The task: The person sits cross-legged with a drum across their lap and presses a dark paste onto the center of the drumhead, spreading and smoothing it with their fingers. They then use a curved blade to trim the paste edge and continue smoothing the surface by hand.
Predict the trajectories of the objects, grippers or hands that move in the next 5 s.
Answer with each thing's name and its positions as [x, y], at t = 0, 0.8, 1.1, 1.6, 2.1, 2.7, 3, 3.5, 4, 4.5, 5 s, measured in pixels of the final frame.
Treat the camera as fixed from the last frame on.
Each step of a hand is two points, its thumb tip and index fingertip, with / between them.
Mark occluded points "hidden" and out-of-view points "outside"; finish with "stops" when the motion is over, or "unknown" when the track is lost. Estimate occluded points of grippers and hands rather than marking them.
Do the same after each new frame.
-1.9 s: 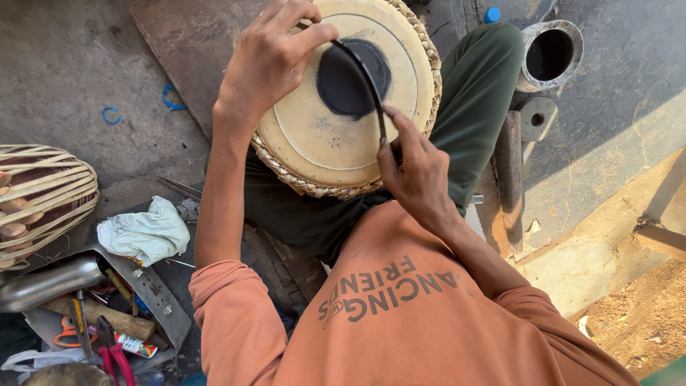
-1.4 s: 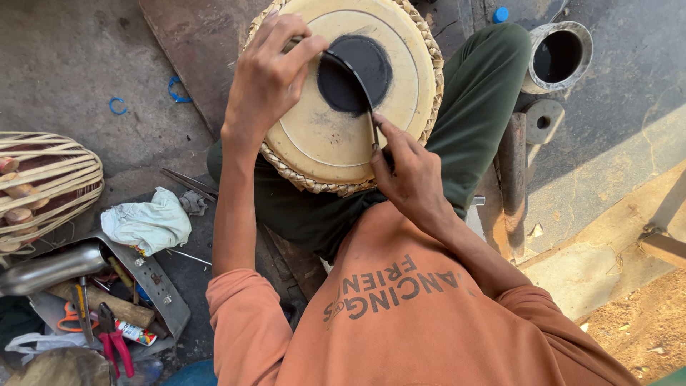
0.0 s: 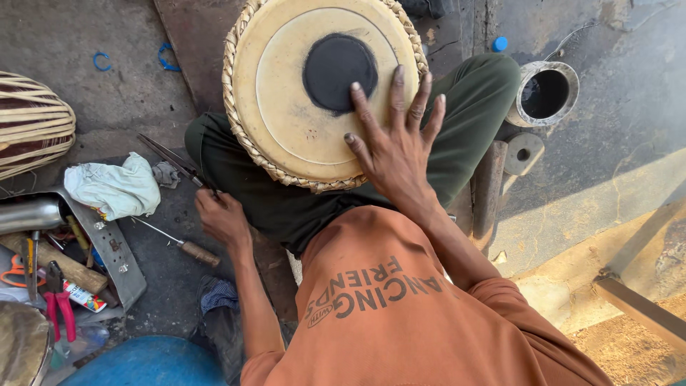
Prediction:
tabla drum with black center and braided rim: [326, 86] [330, 84] [327, 85] [325, 83] [328, 82] [327, 84] [328, 72] [294, 84] [258, 104] [318, 94] [331, 78]
smooth black polishing stone: hidden hidden hidden [423, 51] [432, 34] [443, 14] [448, 36] outside outside [449, 37] [467, 36]
left hand: [219, 189]/[211, 189] [256, 115]/[240, 92] [198, 96]/[182, 75] [352, 52]/outside [373, 39]/outside [399, 105]/[401, 51] [414, 169]/[427, 112] [320, 203]/[281, 151] [299, 207]/[241, 151] [364, 44]/outside [441, 136]/[443, 59]
right hand: [350, 118]/[356, 74] [336, 106]/[334, 64] [340, 124]/[343, 79] [447, 49]/[452, 25] [418, 56]/[406, 36] outside/[434, 3] outside/[442, 10] outside outside [432, 26]/[431, 21] [445, 19]/outside

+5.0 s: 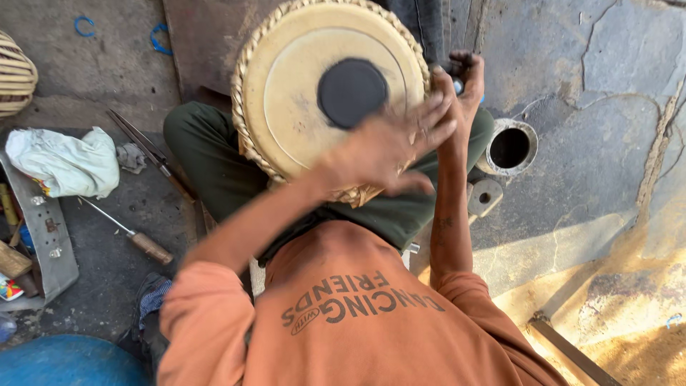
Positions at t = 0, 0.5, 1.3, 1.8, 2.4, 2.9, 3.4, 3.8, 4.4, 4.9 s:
smooth black polishing stone: [456, 85] [453, 87] [450, 90] [470, 174] [433, 117] [432, 123] [446, 155] [455, 176] [447, 172] [449, 165]
left hand: [422, 169]/[433, 101] [435, 128]/[476, 67] [419, 189]/[449, 131] [408, 140]/[430, 69] [395, 40]/outside [402, 134]/[410, 55] [458, 212]/[483, 150] [432, 70]/[438, 7] [442, 180]/[474, 131] [409, 79]/[433, 17]
right hand: [439, 66]/[455, 53] [433, 76]/[438, 65] [453, 92]/[456, 79] [504, 141]/[480, 138] [426, 103]/[441, 103] [458, 110]/[457, 115] [440, 164]/[469, 157] [448, 170]/[465, 162] [443, 161]/[457, 153] [444, 163]/[455, 164]

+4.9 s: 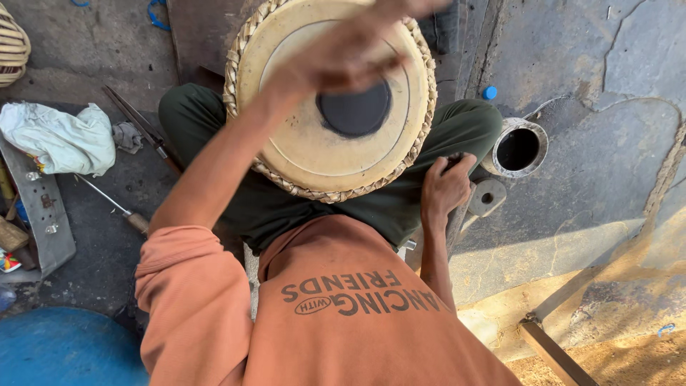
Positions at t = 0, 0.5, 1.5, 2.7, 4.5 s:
tabla drum with black center and braided rim: [330, 94] [342, 91] [333, 97] [351, 81] [368, 76]
smooth black polishing stone: [453, 163] [458, 171] [488, 140] [402, 86] hidden
left hand: [415, 78]/[448, 9] [452, 175]/[483, 134] [369, 194]/[377, 175] [350, 133]/[329, 91] [349, 154]/[341, 131]
right hand: [449, 160]/[460, 162] [445, 162]/[457, 168] [553, 95]/[514, 87] [421, 74]/[413, 55] unknown

